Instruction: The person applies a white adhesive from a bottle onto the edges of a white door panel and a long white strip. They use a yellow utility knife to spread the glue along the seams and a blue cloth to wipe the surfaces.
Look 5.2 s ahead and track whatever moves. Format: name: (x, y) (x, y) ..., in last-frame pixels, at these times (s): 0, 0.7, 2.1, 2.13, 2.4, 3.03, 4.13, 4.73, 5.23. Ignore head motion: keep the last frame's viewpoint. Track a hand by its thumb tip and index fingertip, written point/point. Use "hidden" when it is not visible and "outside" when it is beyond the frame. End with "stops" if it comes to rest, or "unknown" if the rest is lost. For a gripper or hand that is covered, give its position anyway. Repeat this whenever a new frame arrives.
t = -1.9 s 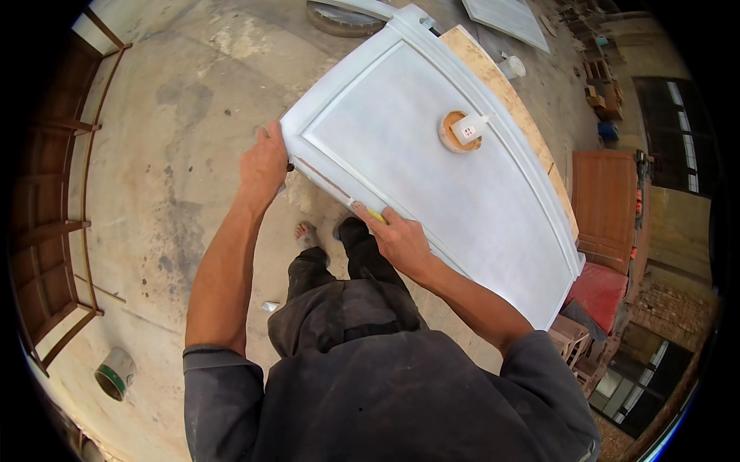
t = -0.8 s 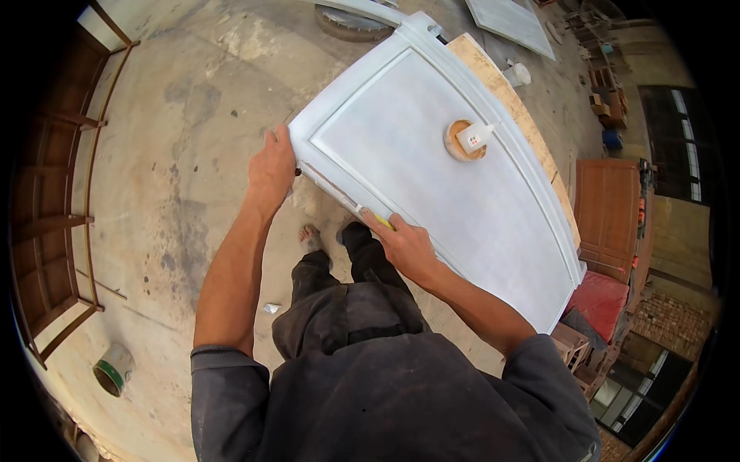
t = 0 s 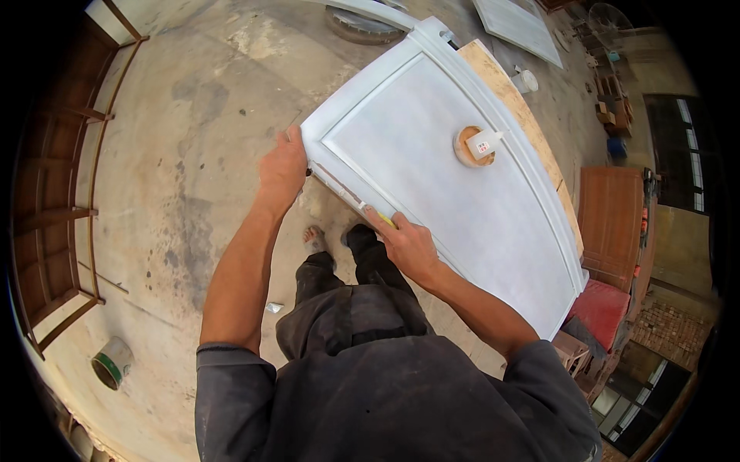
yellow utility knife: (383, 217) (372, 207) (393, 226) (398, 231) (387, 222) (385, 223) (382, 219) (374, 211) (387, 223)
right hand: (383, 228)/(365, 204) (374, 217)/(354, 194) (395, 239)/(375, 215) (397, 241)/(378, 218) (393, 238)/(374, 214) (393, 240)/(373, 216) (385, 233)/(367, 209) (380, 230)/(362, 206) (386, 235)/(369, 211)

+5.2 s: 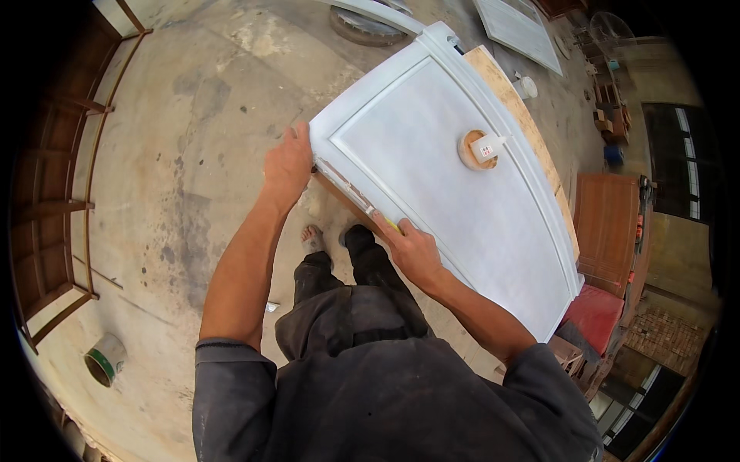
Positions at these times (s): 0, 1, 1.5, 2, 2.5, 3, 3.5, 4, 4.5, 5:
yellow utility knife: (391, 224) (386, 217) (373, 205) (356, 187) (357, 188) (356, 184) (356, 184) (378, 207) (349, 172) (381, 208)
right hand: (389, 236)/(374, 212) (385, 228)/(369, 204) (376, 221)/(358, 195) (368, 209)/(345, 182) (362, 201)/(340, 174) (362, 200)/(346, 176) (364, 202)/(345, 178) (375, 215)/(358, 191) (356, 191)/(338, 169) (378, 217)/(360, 194)

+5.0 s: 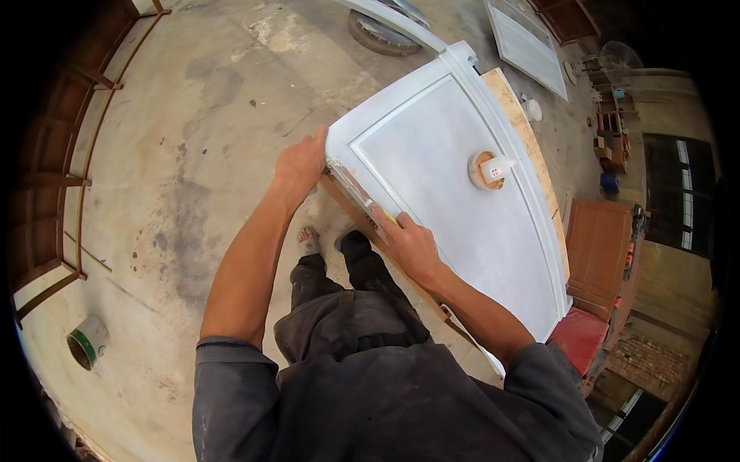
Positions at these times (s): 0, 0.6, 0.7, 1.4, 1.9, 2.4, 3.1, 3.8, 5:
yellow utility knife: (390, 218) (370, 193) (378, 206) (374, 203) (407, 248) (402, 243) (387, 226) (403, 239) (387, 216)
right hand: (386, 227)/(372, 202) (374, 211)/(361, 187) (377, 216)/(364, 191) (380, 223)/(364, 193) (403, 258)/(393, 235) (401, 257)/(390, 232) (390, 244)/(378, 220) (400, 254)/(391, 231) (388, 234)/(377, 209)

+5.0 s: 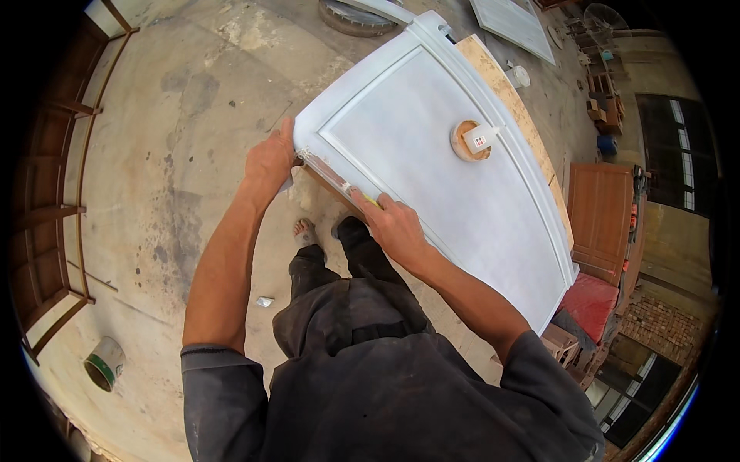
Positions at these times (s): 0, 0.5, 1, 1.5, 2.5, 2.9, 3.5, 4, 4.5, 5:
yellow utility knife: (369, 200) (373, 210) (369, 203) (363, 198) (339, 169) (377, 207) (408, 225) (442, 234) (420, 259) (404, 240)
blue-backed sandpaper piece: (286, 184) (287, 184) (291, 184) hidden hidden (279, 209) (382, 254) (384, 256) (405, 284) (405, 264)
left hand: (296, 156)/(285, 135) (297, 157)/(286, 134) (298, 158)/(288, 135) (297, 155)/(290, 134) (291, 150)/(290, 134) (293, 172)/(271, 152) (341, 251)/(337, 240) (379, 271)/(374, 261) (377, 262)/(390, 250) (406, 265)/(392, 239)
right hand: (373, 218)/(357, 193) (376, 225)/(359, 201) (373, 220)/(355, 193) (370, 216)/(350, 189) (349, 189)/(327, 164) (360, 221)/(362, 201) (393, 241)/(392, 238) (418, 259)/(413, 248) (417, 268)/(411, 267) (407, 242)/(414, 244)

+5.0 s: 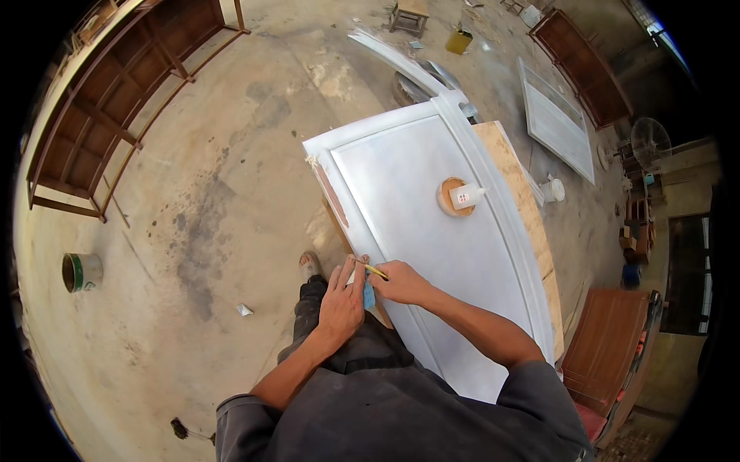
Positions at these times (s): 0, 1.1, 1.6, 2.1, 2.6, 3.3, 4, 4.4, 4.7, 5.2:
yellow utility knife: (372, 270) (410, 223) (407, 223) (408, 224) (409, 225) (406, 224) (407, 225) (407, 224) (410, 222) (417, 223)
blue-backed sandpaper piece: (364, 291) (354, 238) (338, 211) (325, 182) (333, 202) (313, 174) (322, 180) (327, 192) (329, 196) (343, 211)
left hand: (367, 295)/(360, 260) (361, 242)/(344, 216) (350, 224)/(335, 200) (337, 188)/(323, 171) (343, 195)/(328, 179) (330, 180)/(319, 164) (329, 195)/(322, 169) (337, 215)/(330, 186) (344, 212)/(330, 190) (355, 213)/(343, 197)
right hand: (374, 273)/(380, 279) (415, 229)/(412, 210) (414, 231)/(410, 211) (414, 231)/(411, 212) (415, 231)/(411, 212) (414, 233)/(409, 214) (414, 232)/(409, 215) (413, 232)/(410, 214) (416, 231)/(411, 214) (422, 227)/(415, 212)

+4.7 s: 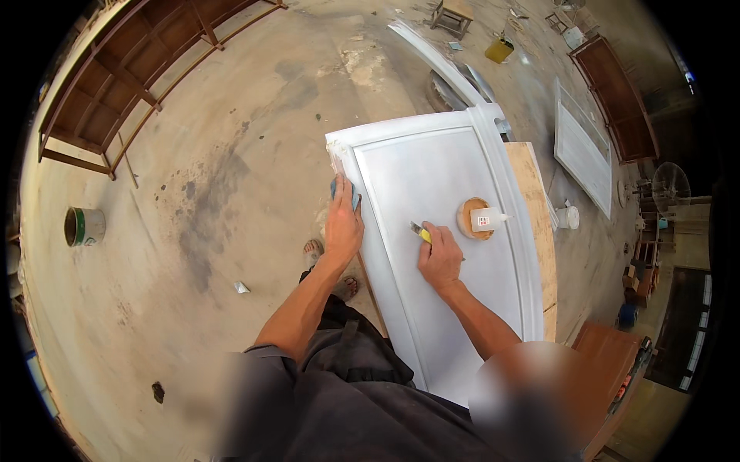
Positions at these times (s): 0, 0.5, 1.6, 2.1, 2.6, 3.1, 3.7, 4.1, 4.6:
blue-backed sandpaper piece: (346, 194) (358, 212) (354, 251) (341, 215) (359, 249) (332, 169) (346, 204) (346, 208) (359, 261)
left hand: (358, 213)/(347, 188) (370, 216)/(360, 198) (346, 257)/(366, 232) (338, 233)/(355, 202) (362, 254)/(367, 228) (350, 179)/(344, 160) (344, 205)/(352, 180) (339, 214)/(353, 184) (353, 259)/(368, 233)

